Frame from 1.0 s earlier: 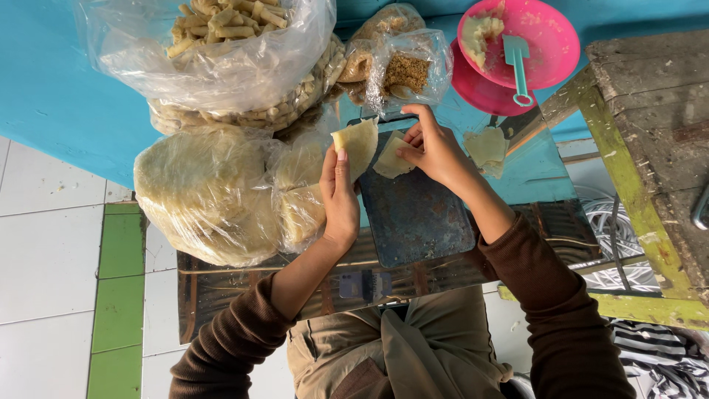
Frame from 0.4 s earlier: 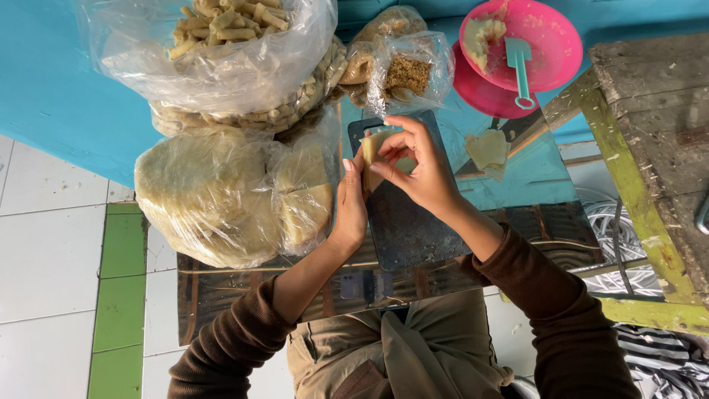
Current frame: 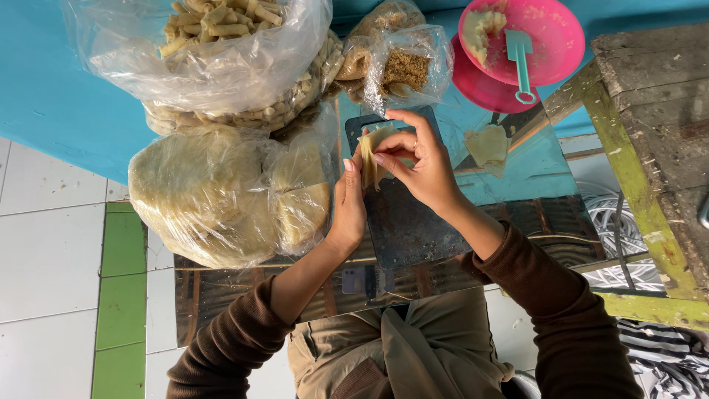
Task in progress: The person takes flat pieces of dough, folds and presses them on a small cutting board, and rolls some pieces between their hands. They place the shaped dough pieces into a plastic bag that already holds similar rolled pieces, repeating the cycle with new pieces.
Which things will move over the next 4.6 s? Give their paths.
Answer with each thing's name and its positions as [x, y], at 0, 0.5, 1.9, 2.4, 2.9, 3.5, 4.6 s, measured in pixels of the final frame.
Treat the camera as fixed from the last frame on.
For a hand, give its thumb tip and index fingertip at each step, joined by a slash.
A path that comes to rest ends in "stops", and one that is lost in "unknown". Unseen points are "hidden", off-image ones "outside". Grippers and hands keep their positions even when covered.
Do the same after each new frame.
folded stack of dough wrappers: [368, 155] [370, 149] [362, 154] [355, 144] [362, 148] [364, 149] [375, 153]
thin dough wrapper piece: hidden hidden [389, 149] [400, 162] [399, 160] [400, 160] [398, 175]
left hand: [347, 160]/[365, 135] [359, 162]/[369, 135] [352, 157]/[364, 143] [335, 154]/[352, 144] [344, 154]/[358, 141] [346, 155]/[355, 137] [378, 166]/[372, 142]
right hand: [377, 160]/[390, 113] [380, 158]/[394, 111] [395, 142]/[413, 98] [403, 147]/[411, 97] [401, 157]/[404, 113] [404, 150]/[408, 105] [386, 157]/[396, 110]

